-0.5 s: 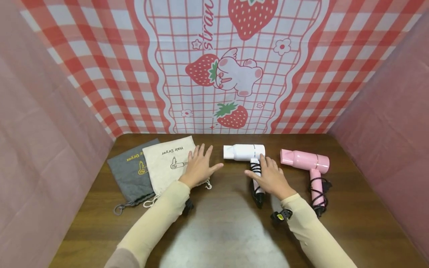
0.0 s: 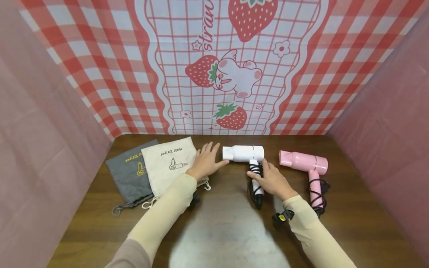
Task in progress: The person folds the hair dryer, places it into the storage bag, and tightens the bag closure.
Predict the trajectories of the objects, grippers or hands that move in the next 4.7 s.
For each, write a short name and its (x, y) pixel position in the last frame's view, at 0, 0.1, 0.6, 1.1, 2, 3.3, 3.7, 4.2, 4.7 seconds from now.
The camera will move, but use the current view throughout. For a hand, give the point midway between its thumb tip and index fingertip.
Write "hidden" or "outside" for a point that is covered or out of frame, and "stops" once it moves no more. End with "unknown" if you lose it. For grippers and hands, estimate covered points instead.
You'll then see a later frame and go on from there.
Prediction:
white folding hair dryer with black cord: (249, 157) (249, 157) (249, 157) (251, 156) (250, 157) (245, 152) (242, 152) (238, 152) (232, 155)
left hand: (228, 151) (230, 151) (237, 151) (241, 152) (239, 152) (232, 150) (229, 151) (225, 153) (221, 159)
right hand: (259, 164) (259, 164) (260, 170) (258, 179) (258, 179) (256, 173) (254, 172) (252, 171) (250, 172)

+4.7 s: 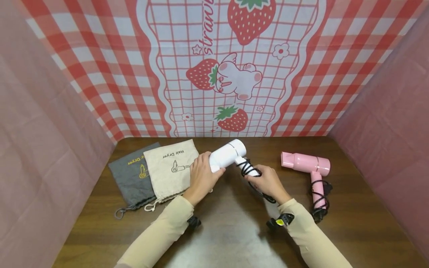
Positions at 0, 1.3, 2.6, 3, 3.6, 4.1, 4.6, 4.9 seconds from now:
white folding hair dryer with black cord: (233, 156) (225, 166) (216, 173) stops
left hand: (222, 161) (220, 158) (222, 161) (222, 159) (221, 156) (218, 152) (218, 153) (217, 155)
right hand: (252, 174) (247, 182) (240, 185) (241, 184) (240, 184) (236, 178) stops

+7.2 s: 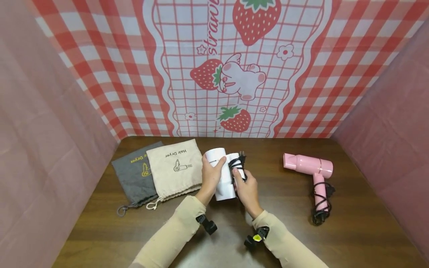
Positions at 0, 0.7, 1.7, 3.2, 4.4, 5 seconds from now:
white folding hair dryer with black cord: (227, 173) (226, 173) (226, 175) (229, 175) (236, 175) (236, 177)
left hand: (219, 154) (218, 154) (215, 156) (216, 160) (197, 172) (192, 182)
right hand: (239, 170) (238, 170) (238, 175) (242, 174) (249, 176) (249, 176)

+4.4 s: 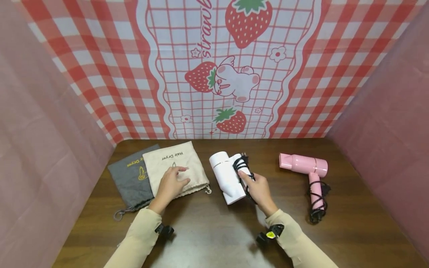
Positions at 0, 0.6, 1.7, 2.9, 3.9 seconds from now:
left hand: (193, 174) (188, 184) (185, 189) (185, 184) (193, 176)

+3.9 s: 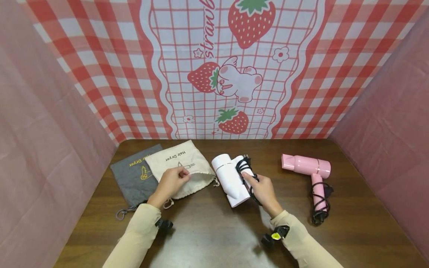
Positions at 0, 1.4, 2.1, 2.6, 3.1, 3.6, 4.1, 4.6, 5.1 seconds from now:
white folding hair dryer with black cord: (234, 179) (230, 184) (227, 189) (226, 191) stops
cream drawstring storage bag: (179, 167) (186, 163) (190, 164) (191, 165) (194, 165) (195, 165) (203, 168) stops
left hand: (195, 176) (211, 158) (216, 162) (219, 162) (222, 163) (224, 163) (222, 174) (217, 179) (216, 175)
right hand: (248, 178) (244, 183) (240, 186) (237, 188) (234, 190) (233, 191) (236, 188) (236, 187) (236, 194)

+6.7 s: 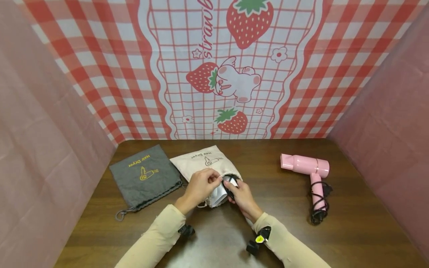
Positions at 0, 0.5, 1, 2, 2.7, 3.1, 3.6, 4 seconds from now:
left hand: (225, 178) (230, 185) (230, 187) (226, 183) (225, 184) (224, 185) (219, 187) (211, 183)
right hand: (229, 183) (227, 180) (227, 186) (237, 190) (232, 182) (233, 180) (236, 177) (242, 172)

